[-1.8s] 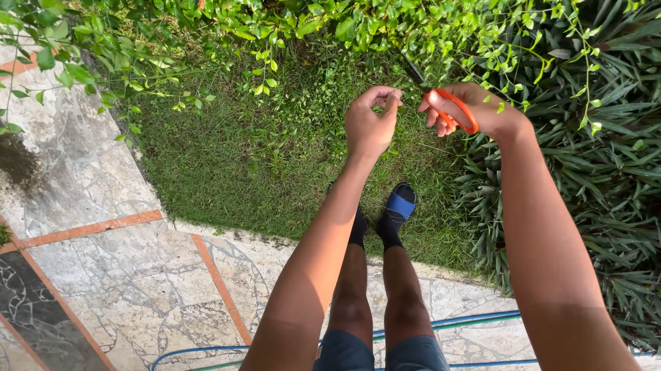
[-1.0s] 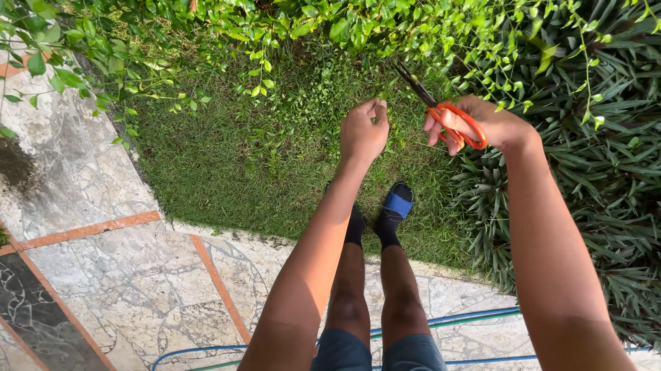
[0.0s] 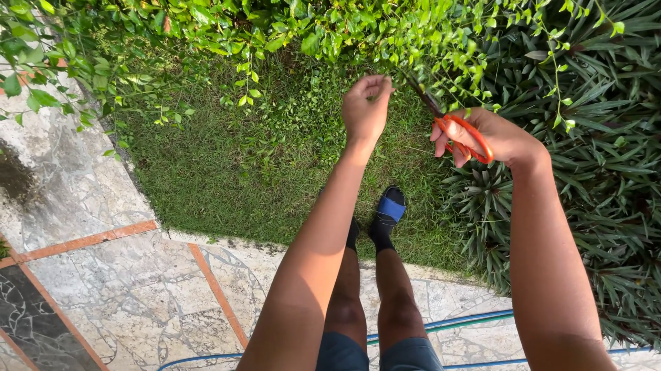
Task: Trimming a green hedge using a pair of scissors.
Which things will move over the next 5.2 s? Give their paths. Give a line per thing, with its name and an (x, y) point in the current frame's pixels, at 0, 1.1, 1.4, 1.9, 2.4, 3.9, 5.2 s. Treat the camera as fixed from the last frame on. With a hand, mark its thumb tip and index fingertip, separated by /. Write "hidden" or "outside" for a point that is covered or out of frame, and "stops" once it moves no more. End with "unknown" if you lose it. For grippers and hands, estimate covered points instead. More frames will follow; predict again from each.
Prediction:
orange-handled scissors: (444, 121) (417, 98) (414, 85) (423, 99) (452, 112) (419, 90) (426, 92)
left hand: (389, 80)/(387, 82) (385, 87)/(385, 86) (381, 83)/(380, 83) (381, 100)/(382, 100) (401, 83)/(389, 73) (387, 82)/(388, 81) (377, 54)/(382, 51)
right hand: (445, 126)/(436, 141) (412, 101)/(411, 120) (404, 90)/(408, 108) (423, 109)/(421, 122) (449, 128)/(442, 136) (407, 94)/(417, 110) (420, 105)/(426, 118)

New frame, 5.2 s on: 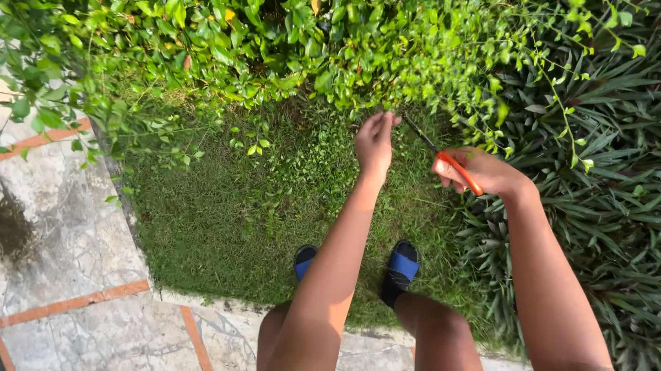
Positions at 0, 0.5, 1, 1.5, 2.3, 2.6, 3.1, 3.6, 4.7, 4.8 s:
orange-handled scissors: (439, 154) (420, 156) (384, 146) (388, 150) (389, 147) (374, 141) (371, 141) (377, 184) (447, 198) (449, 198)
left hand: (388, 117)/(392, 114) (375, 147)/(377, 151) (360, 174)/(361, 179) (327, 108)/(335, 103) (333, 126)/(336, 126) (331, 135)/(333, 134) (335, 151)/(338, 151) (341, 174)/(339, 167) (392, 158)/(394, 154) (395, 158)/(396, 154)
right hand: (435, 167)/(439, 176) (419, 165)/(416, 173) (383, 157)/(385, 167) (386, 164)/(394, 172) (387, 166)/(388, 163) (371, 156)/(375, 153) (364, 155)/(378, 159) (373, 200)/(377, 201) (443, 209)/(434, 218) (446, 206)/(436, 216)

